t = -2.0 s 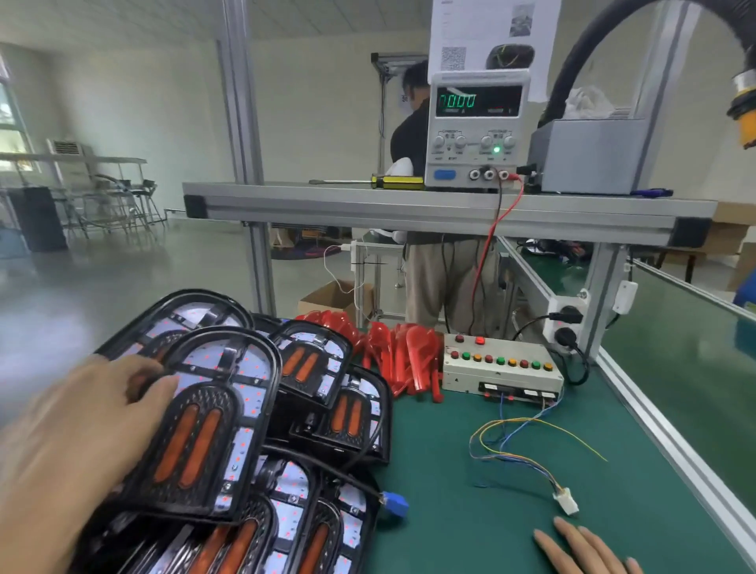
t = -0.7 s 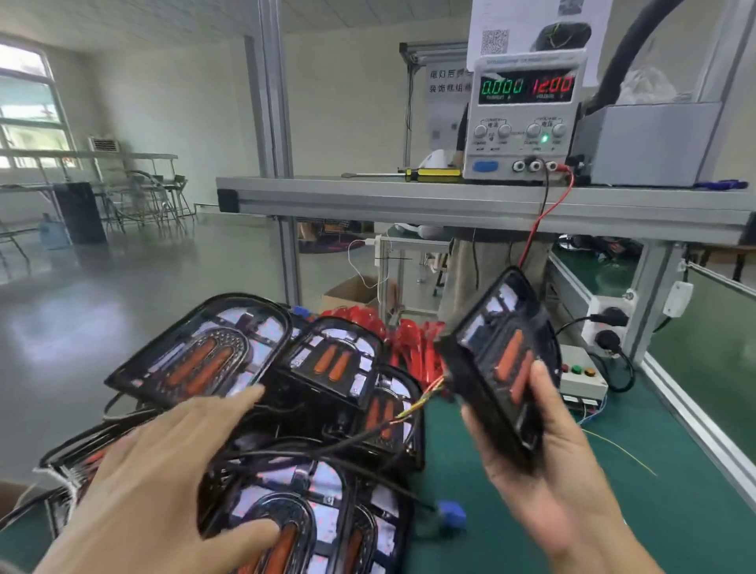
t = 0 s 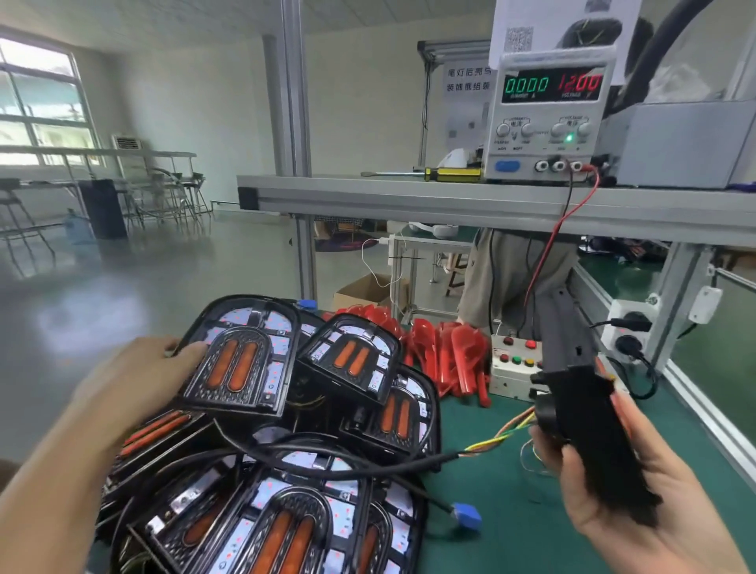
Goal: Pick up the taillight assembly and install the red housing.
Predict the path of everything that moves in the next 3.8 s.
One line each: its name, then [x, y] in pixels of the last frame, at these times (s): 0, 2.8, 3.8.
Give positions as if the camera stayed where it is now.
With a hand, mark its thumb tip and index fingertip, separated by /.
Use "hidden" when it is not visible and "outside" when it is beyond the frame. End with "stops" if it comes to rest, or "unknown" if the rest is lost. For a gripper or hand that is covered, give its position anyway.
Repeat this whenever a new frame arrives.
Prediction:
black taillight assembly with cable: [587, 408] hidden [664, 506]
black taillight assembly: [239, 357] [316, 336] [316, 336]

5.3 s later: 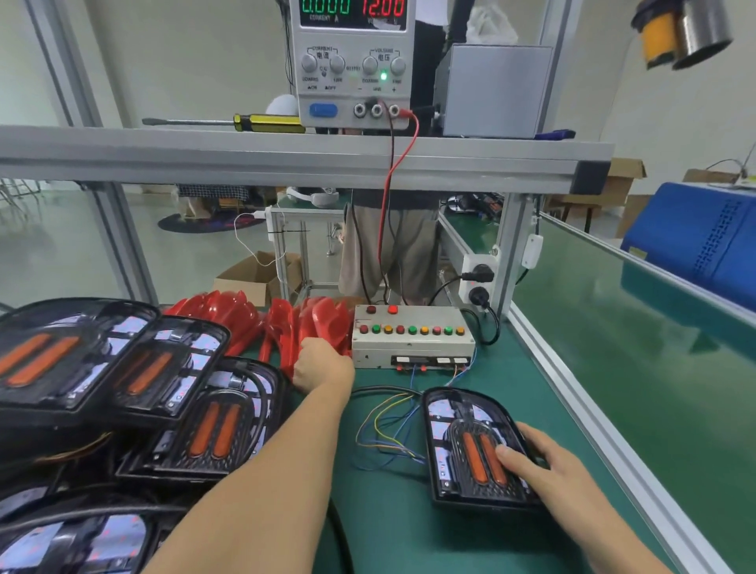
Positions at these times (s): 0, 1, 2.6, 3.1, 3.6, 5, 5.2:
black taillight assembly with cable: [477, 450] [484, 453] [458, 429] hidden hidden [430, 435] [431, 426]
curved red housing piece: [327, 324] [511, 335] [410, 420] hidden hidden [393, 444] [395, 435]
left hand: [337, 359]/[309, 351] [437, 371]/[431, 353] [429, 383]/[424, 367] unknown
right hand: [492, 447]/[496, 421] [494, 377]/[486, 387] [403, 533]/[431, 468] unknown

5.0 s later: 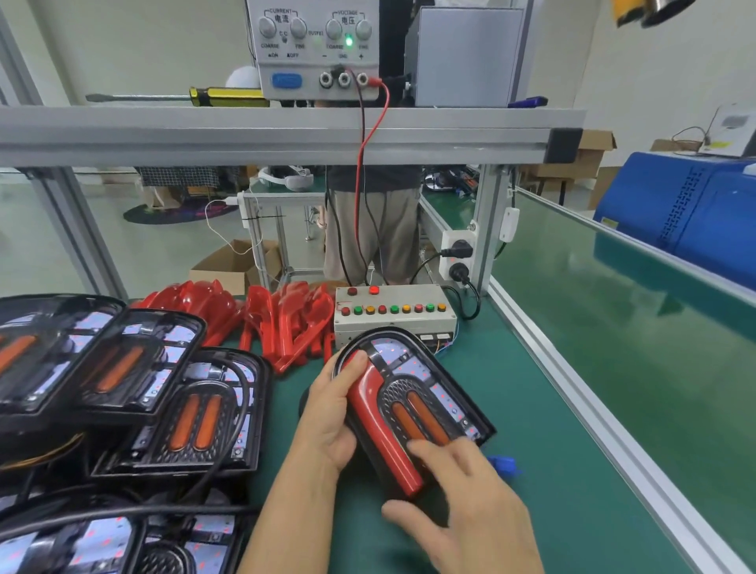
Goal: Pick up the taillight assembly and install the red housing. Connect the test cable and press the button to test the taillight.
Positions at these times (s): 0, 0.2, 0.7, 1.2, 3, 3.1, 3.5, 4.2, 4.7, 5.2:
black taillight assembly with cable: [410, 408] [410, 400] [407, 399] [413, 398] hidden hidden [376, 397] [408, 403] [407, 407] [413, 406]
curved red housing piece: [376, 420] [376, 412] [367, 405] [374, 404] hidden hidden [368, 412] stops
curved red housing piece: hidden hidden hidden hidden [193, 293] [192, 286] [288, 246] [424, 353] [427, 364] [431, 361]
right hand: [375, 528]/[398, 473] [400, 494]/[428, 457] [387, 488]/[394, 434] [387, 473]/[400, 440] [170, 319]/[173, 325] [169, 315]/[175, 316] [265, 251]/[277, 247] [442, 377]/[433, 366] [430, 394]/[431, 374] [447, 404]/[438, 369]

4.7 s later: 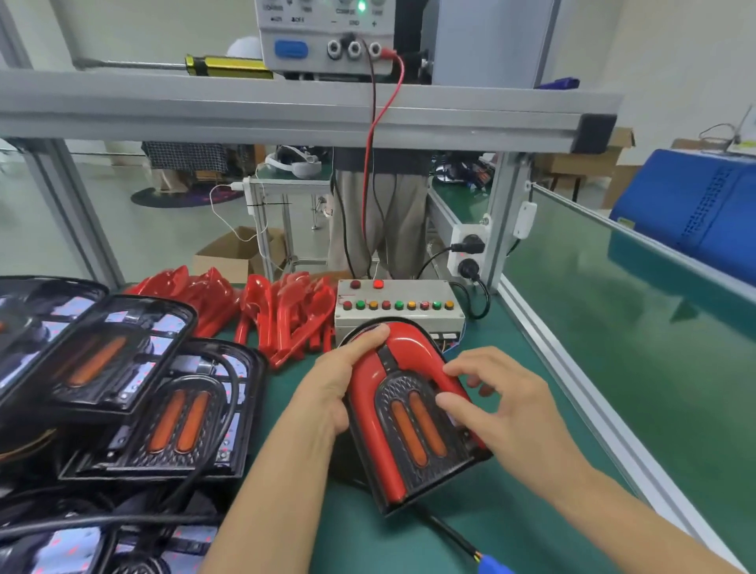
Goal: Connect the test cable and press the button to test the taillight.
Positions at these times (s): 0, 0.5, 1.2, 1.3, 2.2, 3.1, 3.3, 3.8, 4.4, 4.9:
black taillight assembly with cable: [411, 414] [420, 413] [425, 415] [424, 416] [438, 429] [484, 388] [494, 393] [522, 399] [559, 409] [649, 292]
curved red housing piece: [370, 420] [373, 419] [378, 420] [377, 421] [390, 432] [438, 381] [452, 383] [483, 378] [525, 361] [615, 257]
curved red housing piece: [435, 367] [439, 364] [444, 368] [442, 371] [461, 390] [510, 371] [523, 379] [556, 396] [587, 417] [683, 293]
left hand: [401, 334]/[398, 353] [402, 331]/[392, 342] [404, 331]/[395, 340] [404, 332]/[398, 342] [415, 349]/[402, 351] [384, 480]/[439, 460] outside [385, 333]/[403, 335] [467, 352]/[483, 361] [371, 318]/[391, 315]
right hand: [437, 400]/[439, 379] [455, 411]/[446, 373] [455, 420]/[455, 385] [451, 423]/[452, 390] [461, 424]/[448, 411] [507, 405]/[488, 405] [515, 417]/[494, 416] [537, 412]/[520, 421] [603, 396]/[515, 370] outside/[673, 233]

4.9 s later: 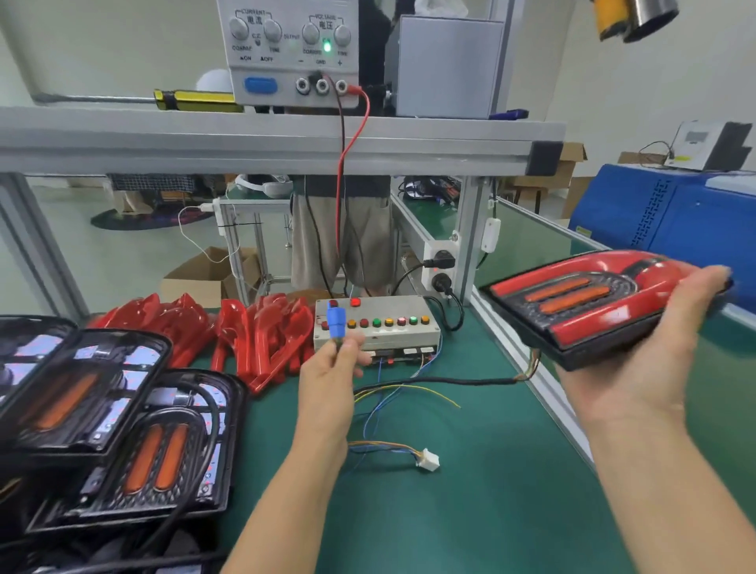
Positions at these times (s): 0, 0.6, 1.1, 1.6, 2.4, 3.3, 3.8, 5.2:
black taillight assembly with cable: [597, 303] [508, 414] [519, 413] [519, 413] [519, 413] [519, 413] [519, 413] [514, 344]
curved red housing piece: [567, 271] [467, 403] [473, 371] [473, 371] [473, 371] [473, 371] [473, 371] [477, 330]
curved red housing piece: [626, 302] [537, 406] [535, 403] [533, 401] [533, 401] [533, 401] [533, 401] [548, 340]
white test connector with colored wires: [428, 460] [428, 460] [428, 460] [439, 461] [392, 371] [390, 389] [395, 397] [437, 436]
left hand: [349, 338]/[368, 334] [420, 378]/[433, 366] [456, 386]/[471, 366] [423, 449]/[436, 438] [381, 374]/[391, 369] [384, 389]/[400, 387] [397, 401]/[409, 393] [319, 347]/[324, 313]
right hand: [706, 274]/[614, 248] [518, 369]/[507, 395] [477, 372]/[467, 375] [588, 296]/[580, 292] [414, 398]/[407, 394] [412, 391]/[405, 389] [411, 393]/[408, 376] [562, 359]/[517, 345]

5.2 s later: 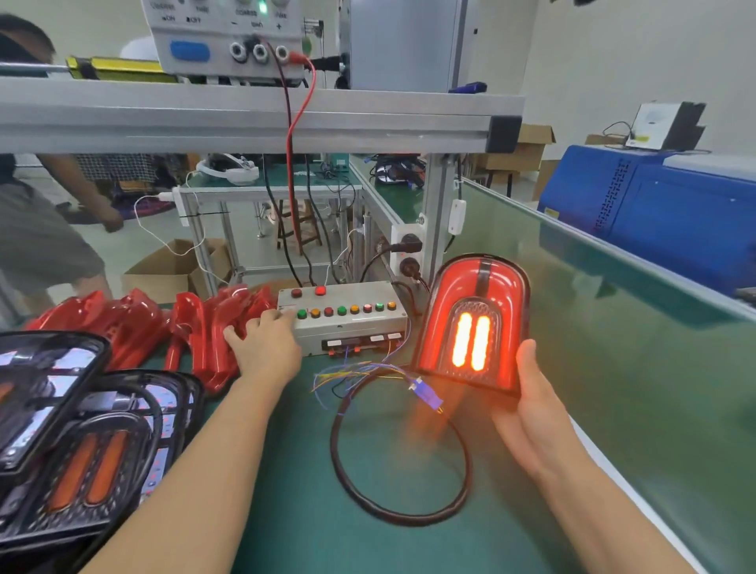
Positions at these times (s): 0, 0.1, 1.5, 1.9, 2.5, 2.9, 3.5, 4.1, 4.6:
black taillight assembly with cable: [475, 325] [464, 328] [448, 363] [451, 361] [447, 353] [448, 348] [457, 357] stops
curved red housing piece: [442, 314] [431, 316] [411, 349] [423, 345] [422, 338] [421, 334] [434, 342] stops
curved red housing piece: [512, 320] [500, 320] [480, 351] [481, 352] [480, 344] [481, 340] [491, 348] stops
left hand: [282, 338]/[288, 303] [280, 337]/[290, 304] [406, 326]/[372, 296] [403, 331]/[375, 298] [362, 344]/[378, 300] [379, 339]/[377, 303] [394, 334]/[381, 294] [376, 332]/[380, 296] [372, 330]/[380, 296]
right hand: [525, 339]/[483, 327] [515, 337]/[473, 326] [494, 366]/[455, 361] [497, 365]/[457, 361] [498, 357]/[455, 354] [502, 355]/[455, 350] [513, 362]/[467, 356] stops

